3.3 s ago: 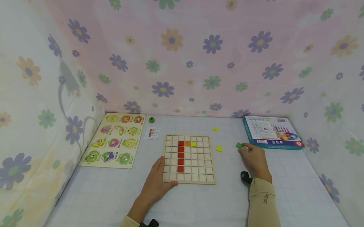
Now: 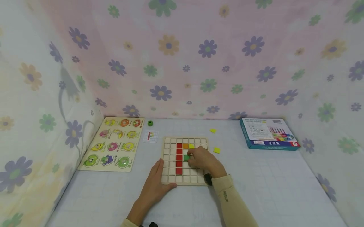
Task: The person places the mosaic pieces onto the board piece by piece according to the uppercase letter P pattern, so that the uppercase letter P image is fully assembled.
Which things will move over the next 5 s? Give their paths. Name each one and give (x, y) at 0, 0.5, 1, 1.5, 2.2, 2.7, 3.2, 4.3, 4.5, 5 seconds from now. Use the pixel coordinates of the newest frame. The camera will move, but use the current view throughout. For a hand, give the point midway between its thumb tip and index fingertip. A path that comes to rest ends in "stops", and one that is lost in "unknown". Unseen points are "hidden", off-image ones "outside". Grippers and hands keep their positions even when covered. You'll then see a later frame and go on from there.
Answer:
right hand: (191, 159) (189, 159) (189, 159) (197, 152) (218, 139) (218, 133) (218, 132) (214, 133) stops

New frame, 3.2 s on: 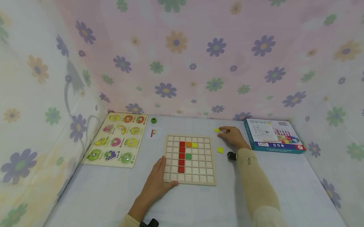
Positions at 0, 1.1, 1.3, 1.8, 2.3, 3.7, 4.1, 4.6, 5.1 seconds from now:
yellow quarter-circle tile: (217, 131) (215, 133) (215, 133) (216, 133) (217, 134) (204, 151) (200, 153) (196, 154) (195, 156)
right hand: (222, 132) (218, 133) (218, 134) (218, 135) (219, 136) (205, 153) (200, 155) (197, 156) (196, 159)

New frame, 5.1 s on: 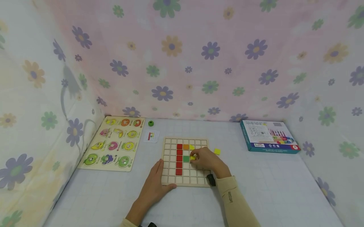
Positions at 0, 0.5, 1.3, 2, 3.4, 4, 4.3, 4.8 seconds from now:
yellow square tile: (217, 151) (217, 151) (217, 151) (217, 151) (217, 152) (217, 151) (216, 150) (202, 148)
right hand: (193, 161) (193, 160) (193, 161) (192, 160) (222, 154) (222, 154) (220, 152) (205, 150)

